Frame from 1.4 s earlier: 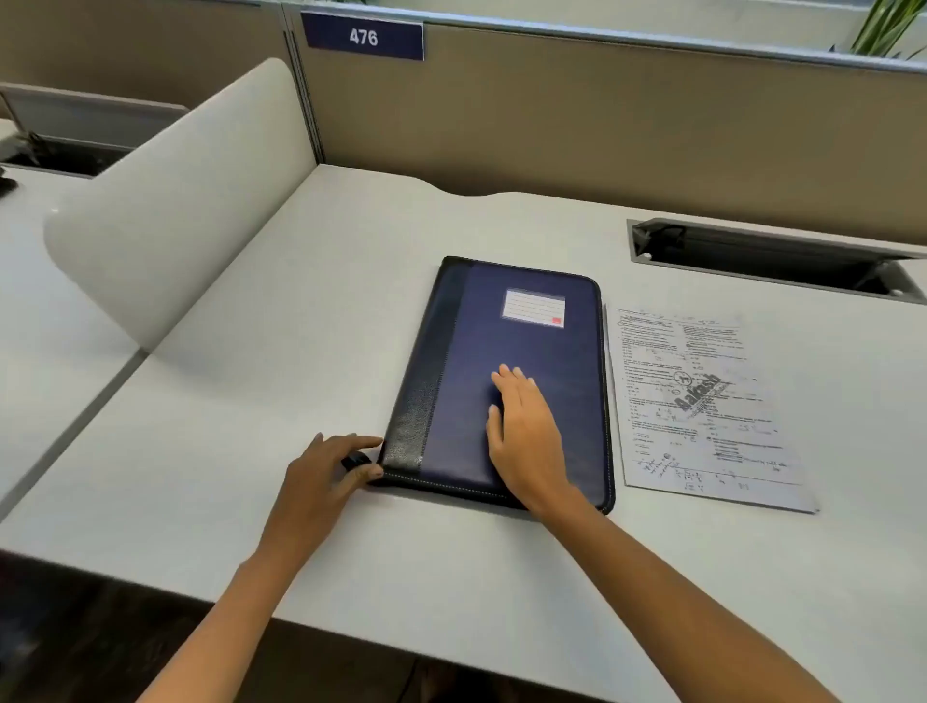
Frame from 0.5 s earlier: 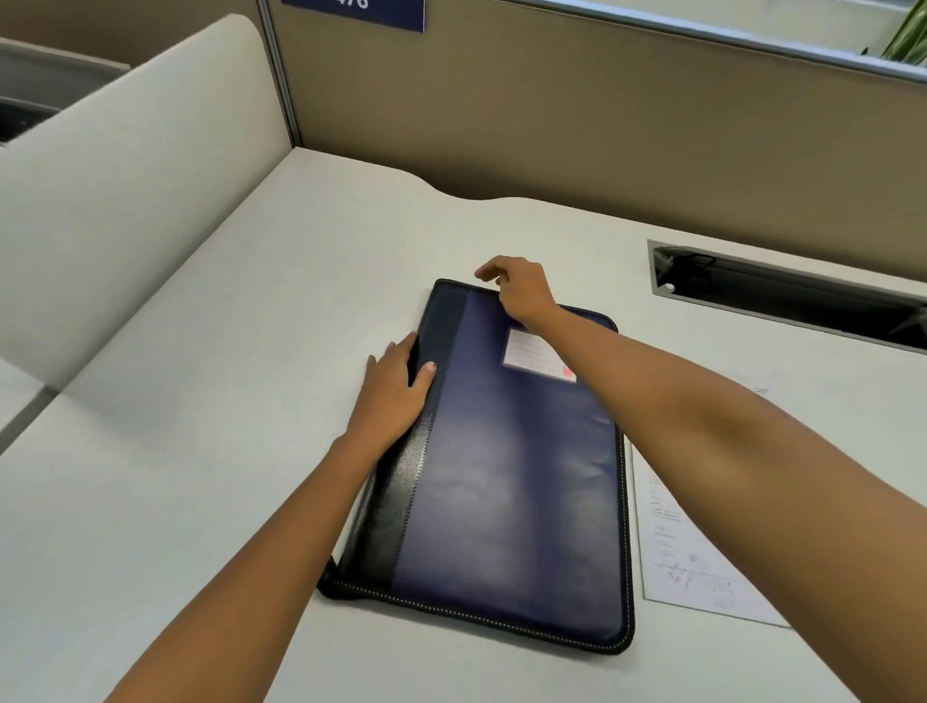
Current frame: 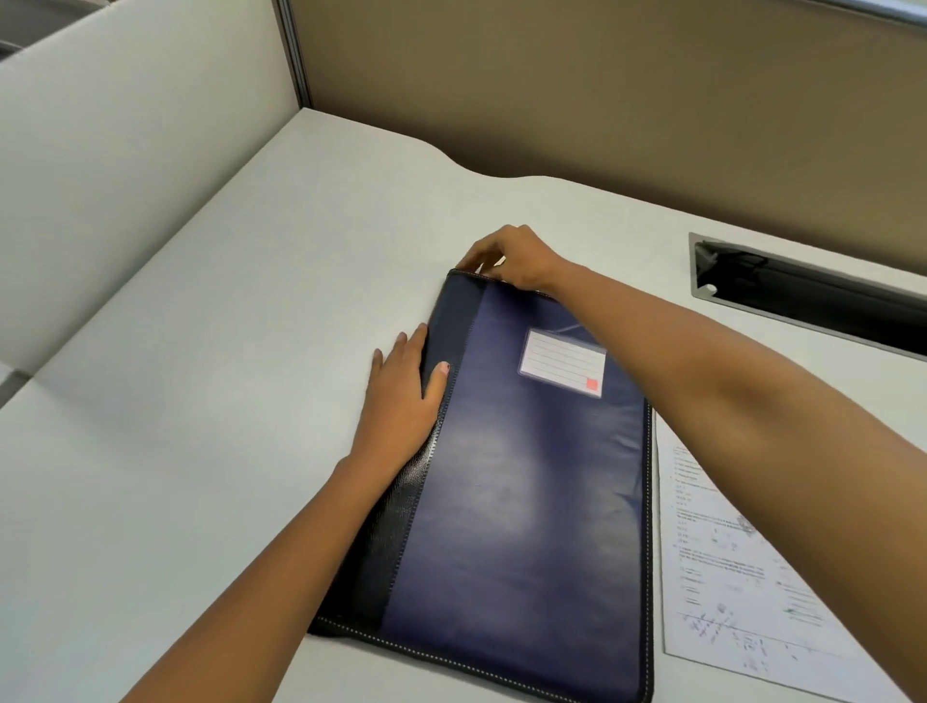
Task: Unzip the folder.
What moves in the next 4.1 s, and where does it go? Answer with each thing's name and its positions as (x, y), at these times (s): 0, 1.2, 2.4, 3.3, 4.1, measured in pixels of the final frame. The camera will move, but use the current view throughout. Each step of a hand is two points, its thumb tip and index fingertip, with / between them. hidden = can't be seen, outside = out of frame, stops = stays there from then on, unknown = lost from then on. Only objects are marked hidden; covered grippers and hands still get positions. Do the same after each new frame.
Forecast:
left hand: (440, 360)/(419, 321) (459, 372)/(461, 330) stops
right hand: (493, 275)/(465, 266) (509, 277)/(504, 280) (656, 329)/(657, 325) (674, 416)/(676, 413) (679, 594)/(673, 592)

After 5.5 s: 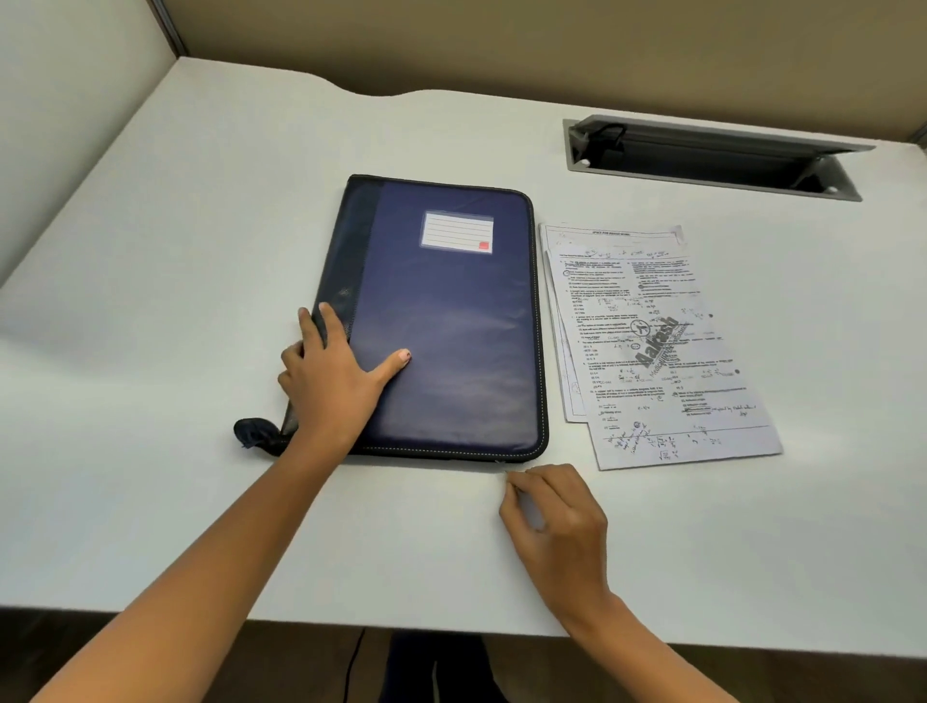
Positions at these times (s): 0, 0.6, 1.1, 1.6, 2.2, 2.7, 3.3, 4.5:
left hand: (404, 349)/(321, 304) (402, 348)/(320, 303) (401, 349)/(319, 304) (367, 370)/(304, 345) (371, 369)/(309, 367) (380, 374)/(314, 375) (359, 377)/(326, 359) (368, 444)/(341, 362)
right hand: (517, 484)/(514, 483) (462, 483)/(460, 481) (430, 487)/(428, 486) (440, 485)/(437, 488) (452, 483)/(447, 485) (409, 494)/(397, 488) (309, 494)/(311, 486) (573, 371)/(553, 354)

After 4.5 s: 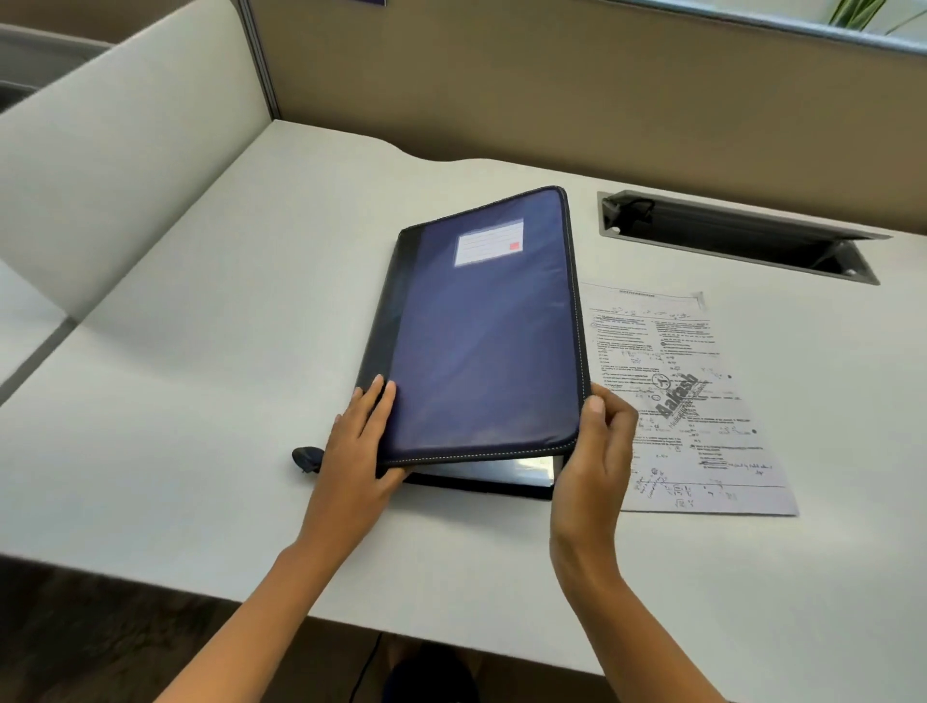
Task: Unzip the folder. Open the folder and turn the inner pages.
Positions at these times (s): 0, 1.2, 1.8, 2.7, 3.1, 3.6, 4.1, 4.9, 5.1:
navy zip folder with clear sleeves: (475, 348) (365, 353) stops
left hand: (404, 459)/(390, 381) (264, 408)/(281, 450) (270, 412)/(275, 483) (430, 378)/(415, 337) (419, 298)/(410, 289) (388, 282)/(396, 283) (322, 270)/(297, 241) (348, 236)/(318, 217) (335, 229)/(320, 245)
right hand: (598, 404)/(582, 388) (442, 420)/(444, 378) (442, 418)/(442, 378) (517, 285)/(516, 264) (455, 270)/(469, 233) (466, 268)/(462, 235) (514, 287)/(527, 249) (376, 227)/(390, 224) (370, 226)/(384, 227)

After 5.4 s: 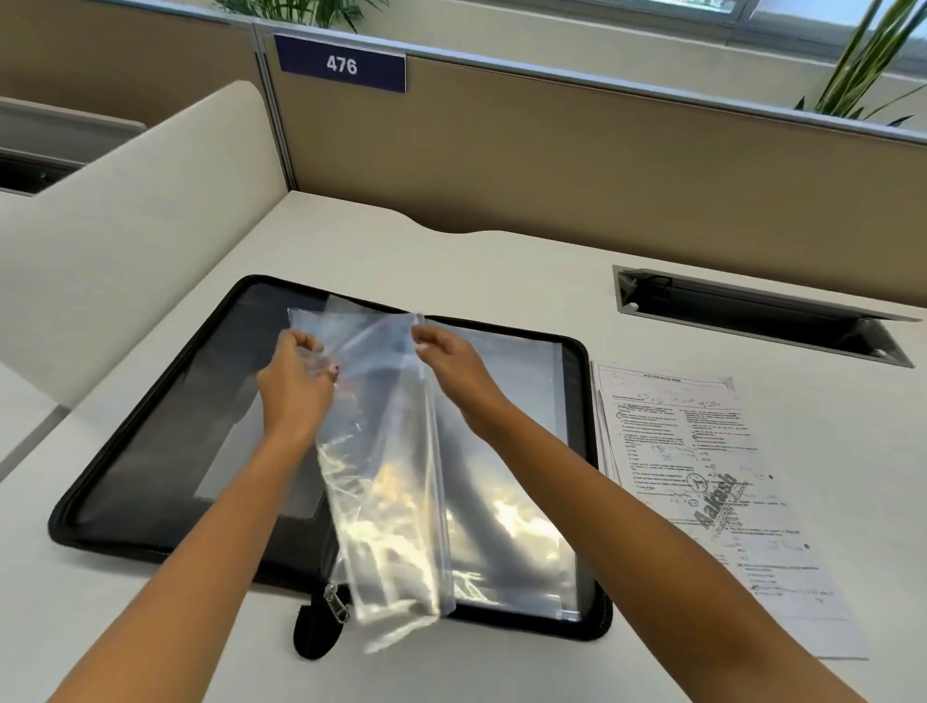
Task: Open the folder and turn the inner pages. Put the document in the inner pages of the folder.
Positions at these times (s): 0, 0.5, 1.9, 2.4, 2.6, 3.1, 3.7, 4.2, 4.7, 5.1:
stack of printed papers: (707, 494) (707, 494) (707, 494) (707, 494) (706, 505) (699, 505) (716, 467) (807, 420) (829, 433) (808, 435)
left hand: (331, 364)/(316, 348) (265, 329)/(256, 296) (502, 427)/(497, 389) (692, 547)/(642, 471) (705, 527)/(632, 463) (644, 454)/(608, 445) (645, 451)/(647, 426) (721, 360)/(708, 343) (737, 370)/(734, 362) (708, 395)/(716, 389)
right hand: (422, 346)/(417, 330) (459, 422)/(468, 381) (638, 462)/(632, 440) (776, 530)/(826, 529) (763, 519)/(814, 526) (770, 507)/(785, 530) (812, 478)/(804, 474) outside outside (883, 487)/(890, 485)

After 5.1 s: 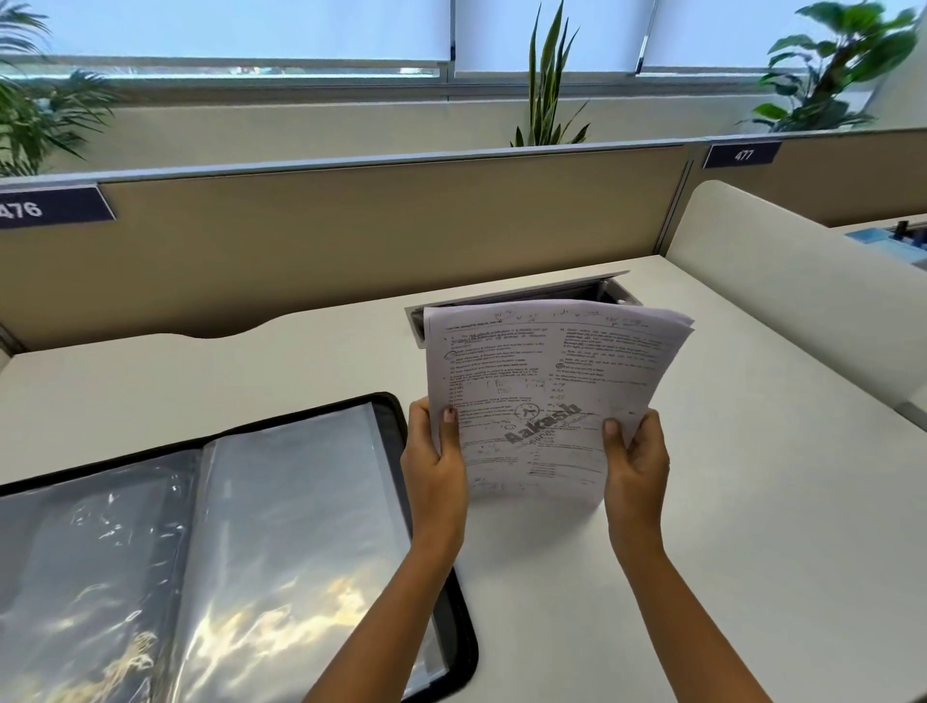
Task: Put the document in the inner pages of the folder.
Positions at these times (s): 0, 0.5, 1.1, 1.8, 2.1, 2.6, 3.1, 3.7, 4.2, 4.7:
stack of printed papers: (542, 407) (472, 386) (389, 377) (375, 363) (369, 364) (362, 370) (363, 364) (357, 342) (295, 319) (264, 344)
left hand: (453, 412)/(460, 403) (388, 384)/(400, 385) (259, 443)/(251, 423) (275, 456)/(260, 431) (265, 453)/(256, 444) (277, 461)/(266, 434) (265, 439)/(258, 437) (267, 440)/(274, 435) (265, 438)/(272, 431) (267, 428)/(272, 423)
right hand: (609, 421)/(611, 418) (547, 384)/(542, 382) (444, 378)/(438, 361) (423, 369)/(418, 356) (415, 372)/(411, 359) (409, 377)/(405, 364) (408, 380)/(404, 366) (400, 354)/(401, 339) (346, 302)/(337, 296) (299, 310)/(292, 303)

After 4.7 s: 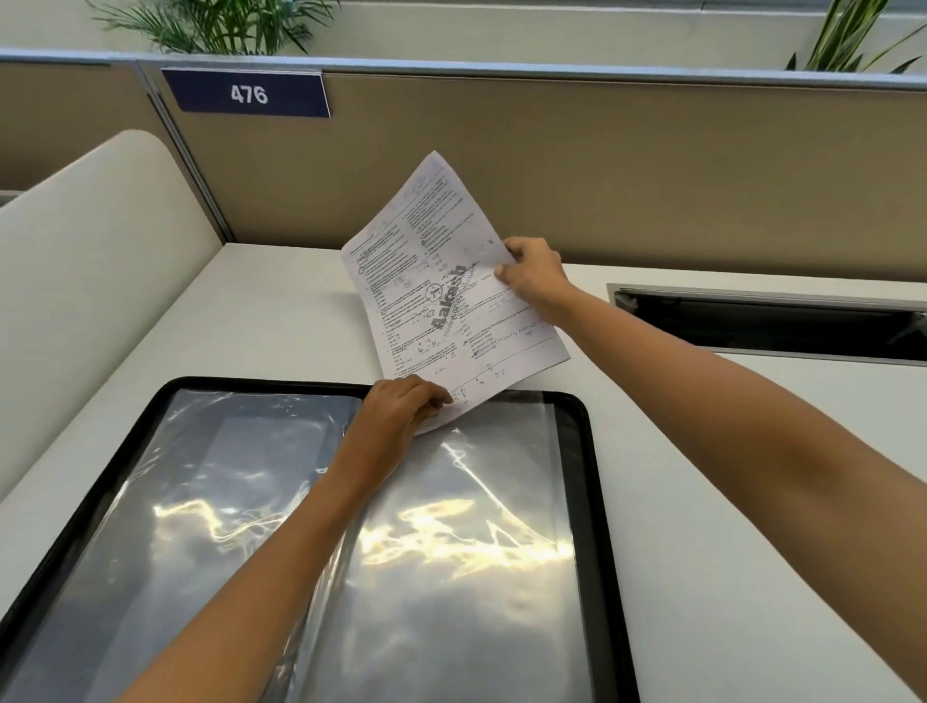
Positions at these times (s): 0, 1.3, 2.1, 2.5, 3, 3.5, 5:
stack of printed papers: (449, 297) (431, 328) (452, 358) (450, 367) (454, 390) (456, 405) (440, 535)
left hand: (436, 407)/(442, 401) (530, 404)/(527, 402) (519, 379)/(515, 377) (471, 388)/(468, 399) (473, 392)/(470, 398) (475, 394)/(471, 398) (476, 386)/(471, 392)
right hand: (500, 267)/(491, 255) (494, 317)/(489, 297) (509, 363)/(506, 332) (498, 324)/(493, 327) (512, 338)/(508, 329) (511, 320)/(522, 308) (479, 357)/(481, 393)

